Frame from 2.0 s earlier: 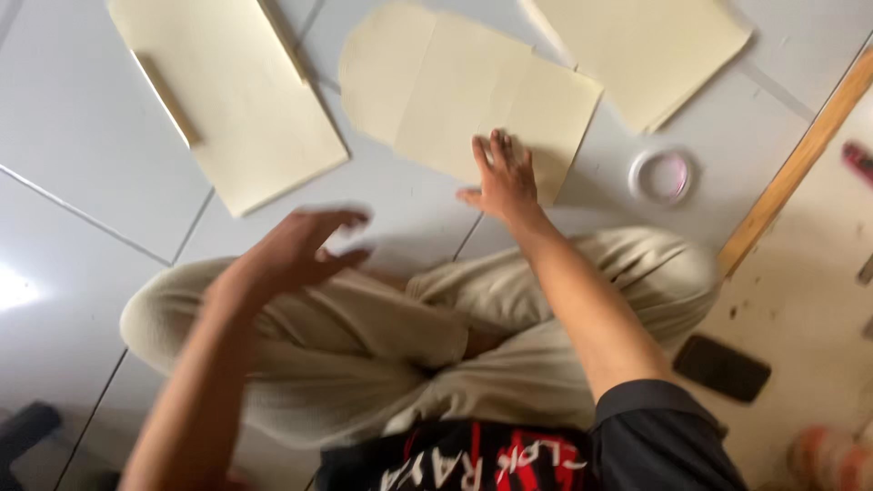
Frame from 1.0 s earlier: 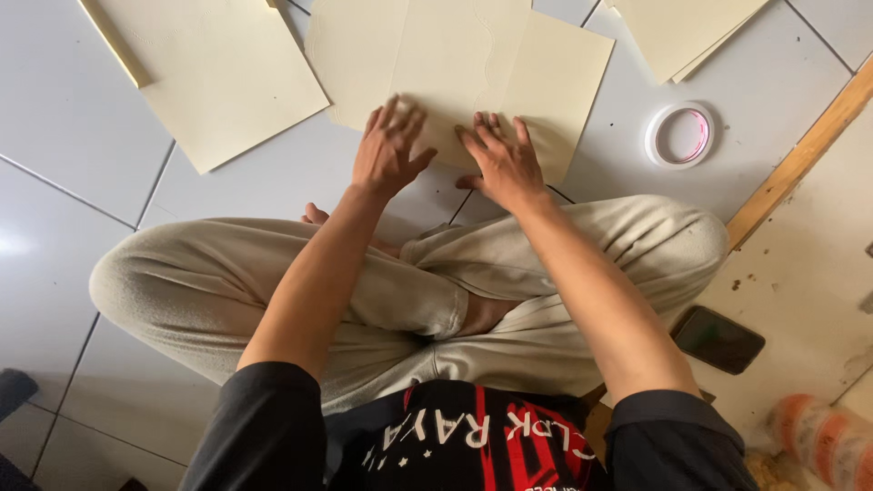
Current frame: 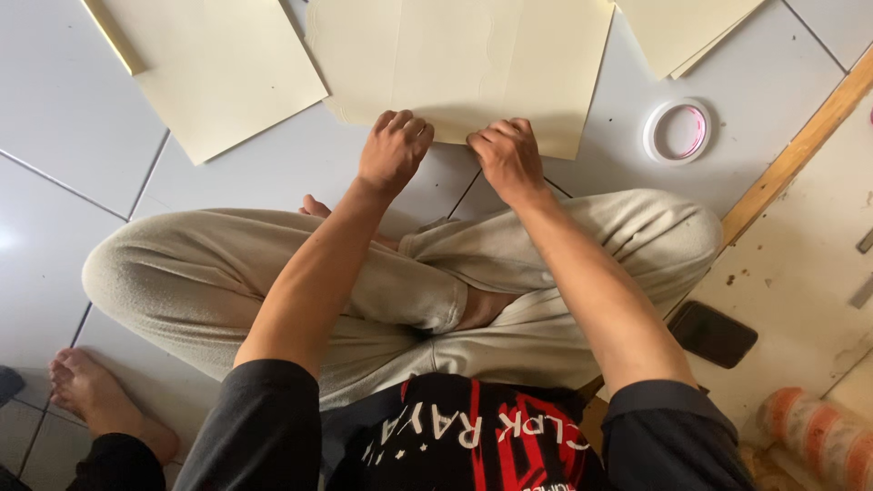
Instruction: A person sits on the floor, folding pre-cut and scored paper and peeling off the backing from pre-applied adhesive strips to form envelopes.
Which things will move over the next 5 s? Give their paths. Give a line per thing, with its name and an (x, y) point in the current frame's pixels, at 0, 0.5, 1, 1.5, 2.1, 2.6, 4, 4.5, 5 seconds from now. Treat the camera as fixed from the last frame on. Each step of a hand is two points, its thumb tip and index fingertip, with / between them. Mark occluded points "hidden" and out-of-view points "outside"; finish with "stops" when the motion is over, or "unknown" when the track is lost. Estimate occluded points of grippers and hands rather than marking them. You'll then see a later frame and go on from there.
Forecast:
cream paper envelope blank: (454, 57) (454, 52) (453, 52) (521, 67) (516, 61) (520, 62) (523, 75) (522, 49) (465, 22)
left hand: (422, 137)/(423, 138) (425, 135)/(418, 113) (391, 131)/(388, 115) (447, 139)/(411, 118) (454, 139)/(420, 115) (459, 155)/(414, 111) (445, 56)/(409, 32) (491, 132)/(482, 75) (409, 72)/(434, 15)
right hand: (478, 147)/(475, 145) (465, 134)/(474, 128) (482, 141)/(490, 136) (463, 139)/(468, 147) (456, 125)/(471, 141) (433, 48)/(469, 63) (454, 136)/(482, 132) (516, 115)/(535, 107) (513, 95)/(545, 79)

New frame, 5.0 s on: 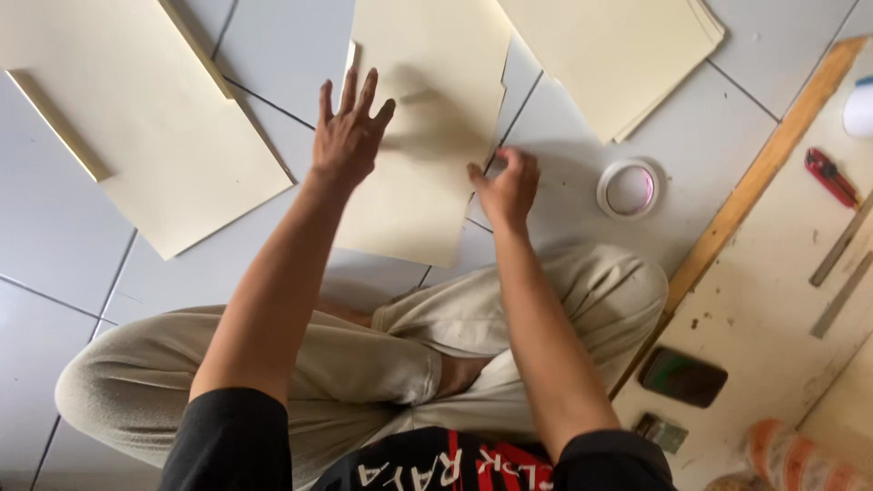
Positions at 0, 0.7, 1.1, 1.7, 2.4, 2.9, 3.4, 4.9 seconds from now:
cream paper envelope blank: (420, 109) (398, 146) (436, 142) (407, 137) (402, 121) (409, 118) (410, 121) (447, 115)
left hand: (372, 156)/(391, 106) (404, 256)/(402, 193) (406, 241)/(432, 202) (399, 206)/(393, 202) (391, 188)/(373, 168) (392, 182)/(374, 151) (392, 184)/(376, 163) (411, 201)/(380, 187)
right hand: (472, 169)/(501, 154) (457, 171)/(485, 186) (486, 189)/(500, 190) (432, 211)/(427, 193) (409, 186)/(438, 185) (428, 192)/(440, 178) (457, 191)/(466, 180) (417, 191)/(426, 197)

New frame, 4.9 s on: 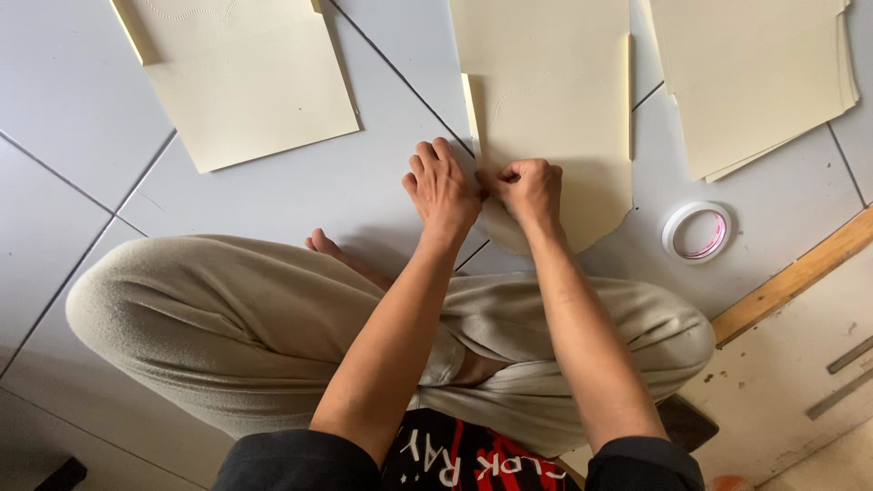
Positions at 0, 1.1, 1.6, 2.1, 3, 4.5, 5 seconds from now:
cream paper envelope blank: (550, 102) (552, 111) (557, 121) (559, 102) outside (169, 17) (169, 17)
cream paper envelope blank: (747, 71) (747, 71) (747, 71) (747, 71) (747, 71) (538, 101) (515, 114)
left hand: (479, 184)/(452, 160) (459, 70)/(450, 56) (462, 83)/(451, 44) (501, 23)/outside (66, 84)/(28, 38) (454, 216)/(446, 181) (461, 182)/(458, 184)
right hand: (488, 174)/(495, 183) (467, 76)/(480, 97) (484, 169)/(516, 156) (503, 210)/(526, 208) (537, 209)/(543, 210) (535, 199)/(532, 199) (514, 209)/(516, 199)

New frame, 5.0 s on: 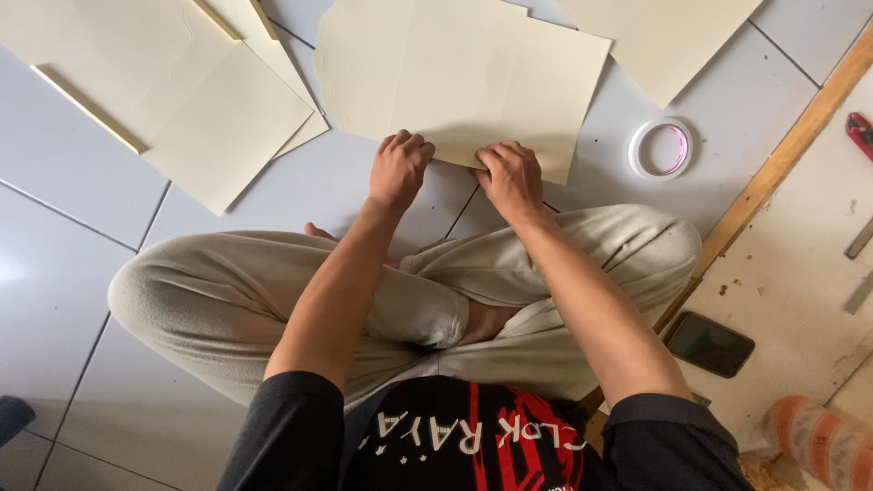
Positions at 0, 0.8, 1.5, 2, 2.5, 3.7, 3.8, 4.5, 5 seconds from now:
cream paper envelope blank: (457, 82) (472, 36) (488, 30) (489, 24) (478, 8) (504, 55) (504, 56) (488, 12) outside
left hand: (429, 157)/(427, 160) (420, 128)/(414, 79) (452, 150)/(427, 124) (458, 163)/(408, 114) (449, 156)/(408, 113) (426, 88)/(391, 65) (425, 88)/(390, 65) (448, 132)/(415, 81) (460, 148)/(435, 68)
right hand: (480, 167)/(478, 157) (464, 151)/(474, 140) (462, 138)/(471, 142) (452, 118)/(465, 135) (413, 68)/(446, 78) (448, 143)/(474, 137) (454, 155)/(482, 149) (537, 126)/(587, 89) (451, 140)/(464, 149)

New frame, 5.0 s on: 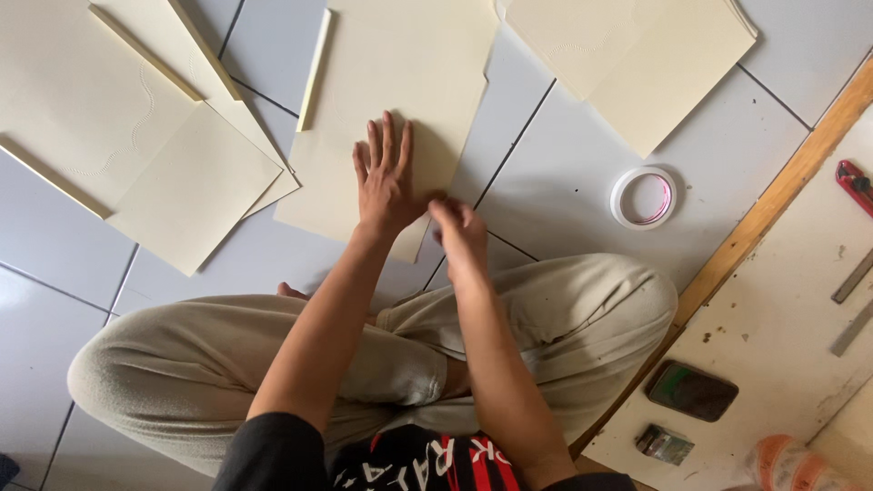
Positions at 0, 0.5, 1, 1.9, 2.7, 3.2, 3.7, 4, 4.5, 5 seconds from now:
cream paper envelope blank: (396, 89) (410, 149) (372, 138) (418, 138) (439, 134) (434, 130) (429, 126) (426, 127) (440, 136) (445, 134)
left hand: (439, 201)/(409, 123) (428, 247)/(437, 190) (381, 208)/(392, 203) (393, 186)/(390, 189) (410, 212)/(383, 193) (414, 214)/(380, 183) (419, 213)/(382, 185) (361, 117)/(354, 114) (381, 120)/(353, 106) (387, 117)/(374, 99)
right hand: (428, 198)/(444, 199) (469, 192)/(473, 201) (442, 219)/(477, 193) (434, 208)/(434, 206) (406, 187)/(418, 197) (397, 172)/(414, 178) (380, 107)/(411, 123) (382, 119)/(403, 128) (396, 167)/(412, 166) (421, 236)/(434, 224)

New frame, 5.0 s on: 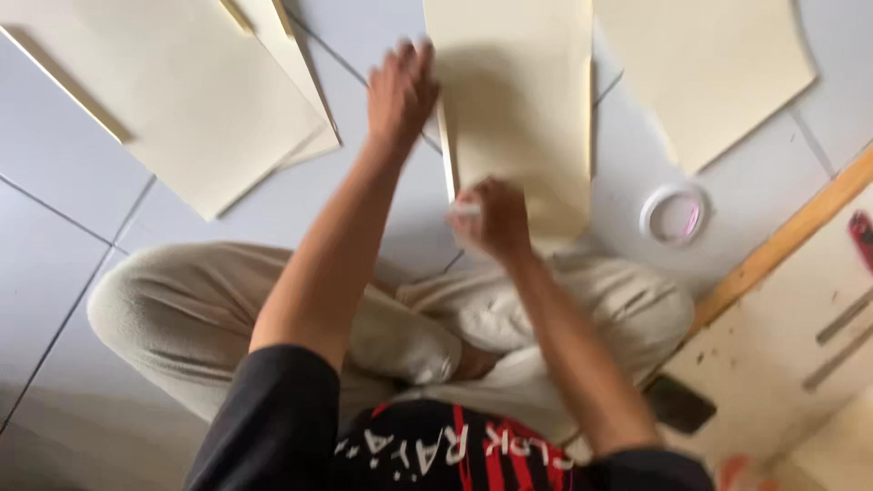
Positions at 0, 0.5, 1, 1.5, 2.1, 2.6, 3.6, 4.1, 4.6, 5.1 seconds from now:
cream paper envelope blank: (516, 112) (472, 149) (61, 61) outside (131, 39) (169, 59) stops
cream paper envelope blank: (703, 65) (703, 65) (703, 65) (703, 65) (703, 65) (715, 17) (495, 91) (492, 76) (496, 96) (498, 99)
left hand: (438, 86)/(429, 64) (424, 147)/(410, 151) outside outside (218, 57)/(214, 58) (346, 89)/(323, 49) (433, 152)/(425, 143) (418, 129)/(422, 132) (413, 117)/(407, 122) (453, 161)/(444, 160)
right hand: (451, 214)/(467, 205) (548, 224)/(550, 230) (585, 227)/(573, 236) (570, 225)/(567, 226) (602, 91)/(648, 51) (626, 88)/(628, 85) (456, 167)/(460, 166) (464, 165)/(469, 164) (465, 186)/(471, 183) (471, 183)/(476, 185)

